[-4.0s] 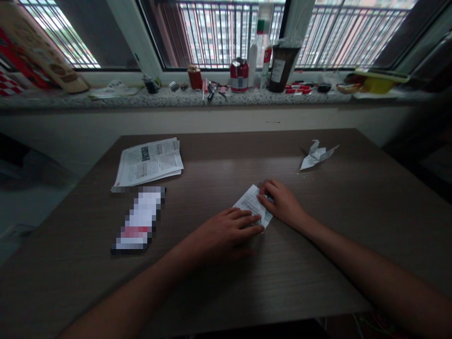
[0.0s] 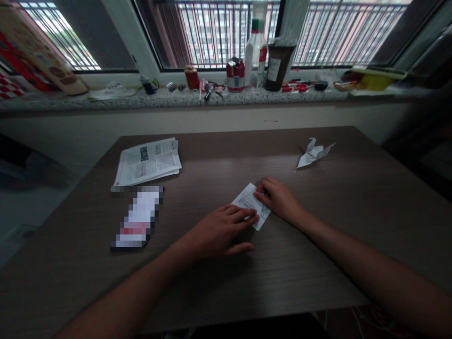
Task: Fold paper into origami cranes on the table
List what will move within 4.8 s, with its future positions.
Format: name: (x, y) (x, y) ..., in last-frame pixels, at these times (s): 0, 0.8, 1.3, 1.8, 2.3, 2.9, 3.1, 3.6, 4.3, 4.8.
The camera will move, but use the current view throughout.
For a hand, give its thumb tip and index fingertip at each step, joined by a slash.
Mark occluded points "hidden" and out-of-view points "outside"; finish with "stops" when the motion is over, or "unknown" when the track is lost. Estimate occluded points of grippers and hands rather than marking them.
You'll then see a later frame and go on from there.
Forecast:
left hand: (254, 249)/(261, 219) (256, 247)/(261, 219) (256, 247)/(261, 218) (254, 249)/(261, 218) (253, 243)/(262, 219) (253, 235)/(261, 216) (252, 235)/(260, 216) (250, 238)/(260, 218) (251, 238)/(261, 219) (249, 246)/(262, 230)
right hand: (256, 194)/(260, 194) (256, 193)/(259, 195) (269, 230)/(254, 206) (269, 224)/(254, 204) (264, 209)/(253, 190) (260, 218)/(253, 189) (260, 226)/(254, 189) (266, 240)/(252, 204) (262, 215)/(253, 191) (260, 219)/(249, 197)

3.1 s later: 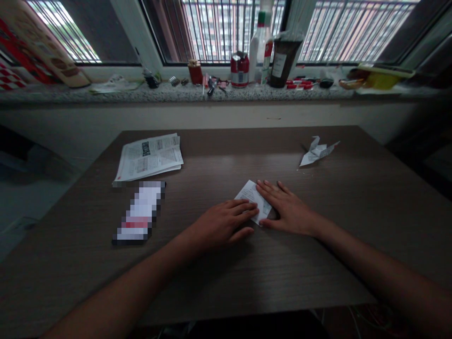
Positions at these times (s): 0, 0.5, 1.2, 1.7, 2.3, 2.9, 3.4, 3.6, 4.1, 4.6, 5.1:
left hand: (253, 232)/(261, 213) (251, 235)/(261, 215) (252, 235)/(263, 216) (250, 243)/(263, 227) (242, 221)/(252, 209) (238, 214)/(244, 207) (239, 208)/(240, 207) (240, 206)/(241, 207) (236, 203)/(238, 202) (239, 201)/(240, 198) (240, 199)/(240, 196)
right hand: (261, 224)/(256, 186) (267, 237)/(253, 201) (263, 212)/(255, 188) (261, 216)/(251, 194) (263, 212)/(250, 194) (264, 215)/(253, 203) (262, 222)/(254, 207) (262, 223)/(252, 209) (261, 228)/(249, 209) (260, 232)/(245, 214) (260, 234)/(246, 216)

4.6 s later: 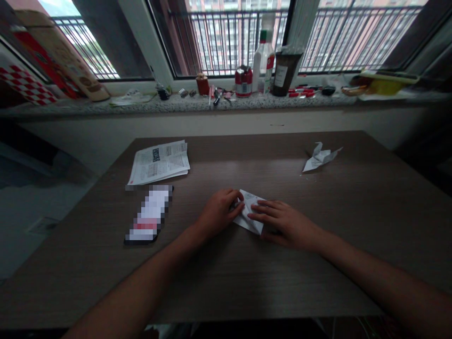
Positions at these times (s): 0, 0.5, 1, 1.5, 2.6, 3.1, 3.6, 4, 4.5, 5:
left hand: (243, 205)/(243, 203) (243, 204)/(243, 200) (248, 223)/(254, 211) (247, 227)/(256, 211) stops
right hand: (263, 237)/(249, 218) (263, 238)/(249, 221) (269, 236)/(255, 216) (273, 240)/(257, 221) (279, 243)/(260, 226) unknown

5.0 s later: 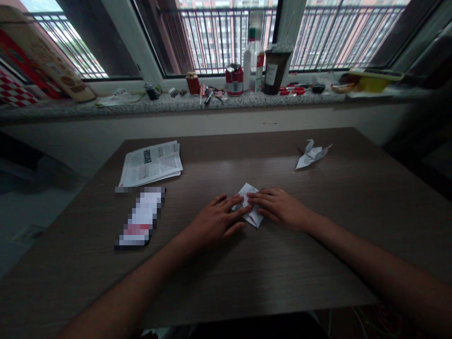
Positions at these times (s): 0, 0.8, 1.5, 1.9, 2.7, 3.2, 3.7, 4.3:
left hand: (243, 226)/(252, 207) (244, 243)/(256, 220) (248, 252)/(260, 227) (246, 248)/(257, 218) (238, 231)/(248, 209) (238, 231)/(247, 209) (241, 225)/(245, 209) (252, 237)/(256, 213)
right hand: (259, 212)/(247, 201) (259, 214)/(248, 203) (259, 216)/(247, 202) (255, 213)/(246, 201) (255, 227)/(247, 201) (256, 225)/(247, 201) (266, 209)/(251, 203) (263, 201)/(262, 198)

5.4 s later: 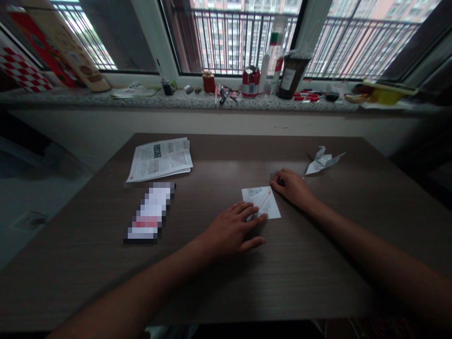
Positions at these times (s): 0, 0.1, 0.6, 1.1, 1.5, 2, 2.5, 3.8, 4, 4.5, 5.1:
right hand: (272, 183)/(275, 186) (273, 184)/(275, 187) (268, 208)/(273, 210) (267, 218)/(270, 216) (265, 224)/(270, 221) (270, 222)/(266, 210) (269, 219)/(263, 212) (275, 207)/(268, 205) (278, 201)/(273, 201) (269, 202)/(264, 191) (267, 205)/(262, 199)

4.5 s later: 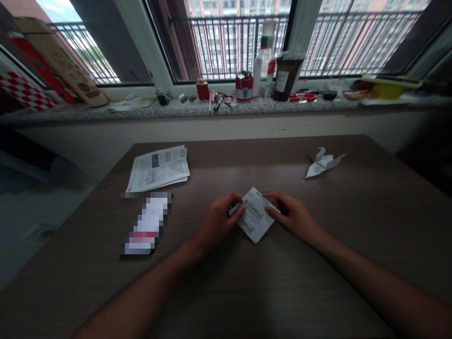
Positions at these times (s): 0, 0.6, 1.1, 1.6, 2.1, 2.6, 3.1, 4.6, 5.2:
left hand: (244, 209)/(243, 207) (251, 227)/(257, 214) (249, 229)/(257, 214) (249, 228)/(257, 217) (254, 239)/(259, 224) (253, 251)/(264, 235) (252, 256)/(264, 237) stops
right hand: (268, 209)/(263, 197) (266, 212)/(261, 205) (278, 216)/(266, 209) (278, 216)/(271, 214) (271, 211)/(270, 210) (265, 207)/(265, 208) (261, 206)/(263, 207) stops

